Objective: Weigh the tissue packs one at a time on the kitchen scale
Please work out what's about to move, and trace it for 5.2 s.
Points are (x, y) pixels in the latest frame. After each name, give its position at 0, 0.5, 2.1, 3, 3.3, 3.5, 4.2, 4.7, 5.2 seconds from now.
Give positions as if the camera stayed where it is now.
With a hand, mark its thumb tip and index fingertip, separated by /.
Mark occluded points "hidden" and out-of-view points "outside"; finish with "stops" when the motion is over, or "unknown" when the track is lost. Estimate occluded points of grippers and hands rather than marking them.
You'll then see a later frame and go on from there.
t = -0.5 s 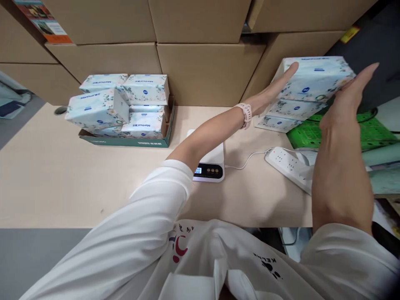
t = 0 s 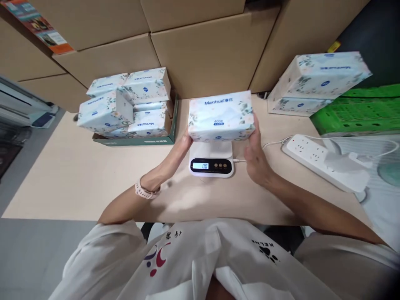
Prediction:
floral Manhua tissue pack: (221, 116) (212, 132) (212, 131) (212, 131) (210, 132) (187, 118) (138, 108) stops
floral Manhua tissue pack: (322, 75) (322, 75) (322, 75) (322, 75) (322, 75) (322, 75) (322, 75) (322, 75) (241, 76)
right hand: (243, 151)/(251, 112) (240, 152)/(244, 127) (266, 151)/(261, 129) (260, 147)/(253, 127) (234, 147)/(229, 129) (205, 143)/(207, 119) (177, 119)/(179, 90) unknown

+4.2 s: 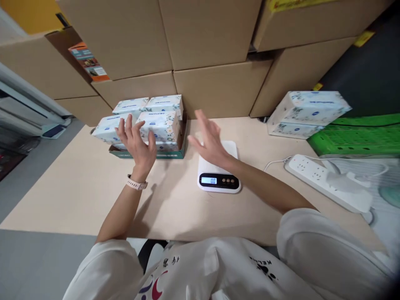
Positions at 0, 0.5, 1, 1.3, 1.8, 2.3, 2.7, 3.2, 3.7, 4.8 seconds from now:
floral Manhua tissue pack: (311, 108) (311, 108) (249, 105) (223, 144) (225, 148) stops

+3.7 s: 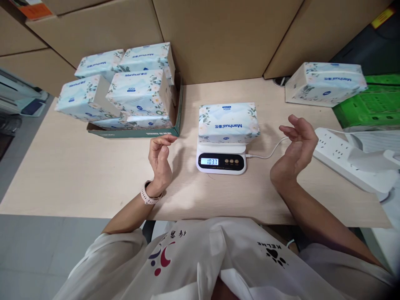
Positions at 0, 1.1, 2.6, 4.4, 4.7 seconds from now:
floral Manhua tissue pack: (228, 122) (228, 122) (225, 114) (124, 34) (124, 34)
floral Manhua tissue pack: (326, 83) (326, 83) (326, 83) (277, 86) (245, 85)
left hand: (166, 145)/(170, 145) (166, 145)/(169, 146) (194, 140)/(196, 109) (275, 55)/(281, 63) (208, 82)/(230, 77)
right hand: (295, 147)/(299, 120) (294, 148)/(300, 120) (241, 140)/(232, 135) unknown

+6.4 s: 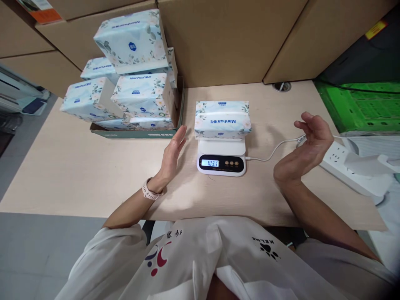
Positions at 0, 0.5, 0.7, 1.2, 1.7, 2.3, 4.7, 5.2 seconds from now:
floral Manhua tissue pack: (223, 119) (223, 119) (223, 119) (223, 119) (223, 119) (223, 119) (117, 71) (119, 64)
right hand: (315, 147)/(311, 118) (314, 147)/(308, 119) (314, 146)/(306, 118) (313, 148)/(308, 119) (313, 148)/(310, 118) (311, 147)/(305, 117) (137, 84)/(148, 64) (92, 137)/(107, 118)

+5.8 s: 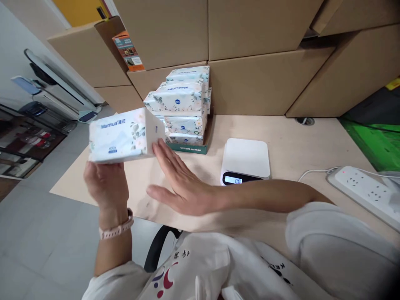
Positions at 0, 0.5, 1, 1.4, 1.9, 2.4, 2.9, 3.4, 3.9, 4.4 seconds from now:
floral Manhua tissue pack: (125, 135) (253, 138) (253, 146) stops
left hand: (90, 157)/(103, 135) (219, 158)/(224, 133) (230, 158)/(233, 140) (209, 154)/(214, 140) (210, 153)/(216, 141) (211, 153)/(218, 141) (211, 154)/(219, 143) (212, 154)/(220, 144) stops
right hand: (144, 191)/(150, 143) (293, 167)/(277, 144) (285, 164)/(271, 149) (334, 172)/(323, 151) (339, 172)/(321, 152) (333, 172)/(317, 154) (315, 172)/(298, 153) (306, 173)/(291, 153) (295, 172)/(284, 154) (293, 173)/(282, 152)

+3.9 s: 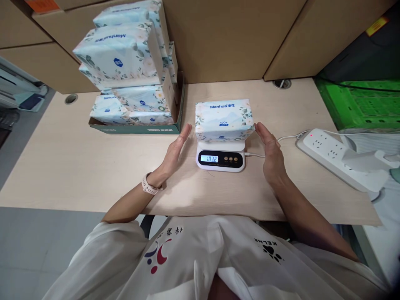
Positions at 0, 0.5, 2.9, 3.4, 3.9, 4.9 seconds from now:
floral Manhua tissue pack: (118, 53) (118, 53) (118, 53) (127, 60) (225, 110) (226, 118)
left hand: (179, 136)/(190, 123) (180, 137)/(190, 124) (322, 44)/(340, 4) (37, 28)/(105, 44) (199, 124)/(209, 101) (165, 143)/(179, 119)
right hand: (266, 143)/(257, 124) (264, 143)/(255, 122) (307, 55)/(307, 45) unknown

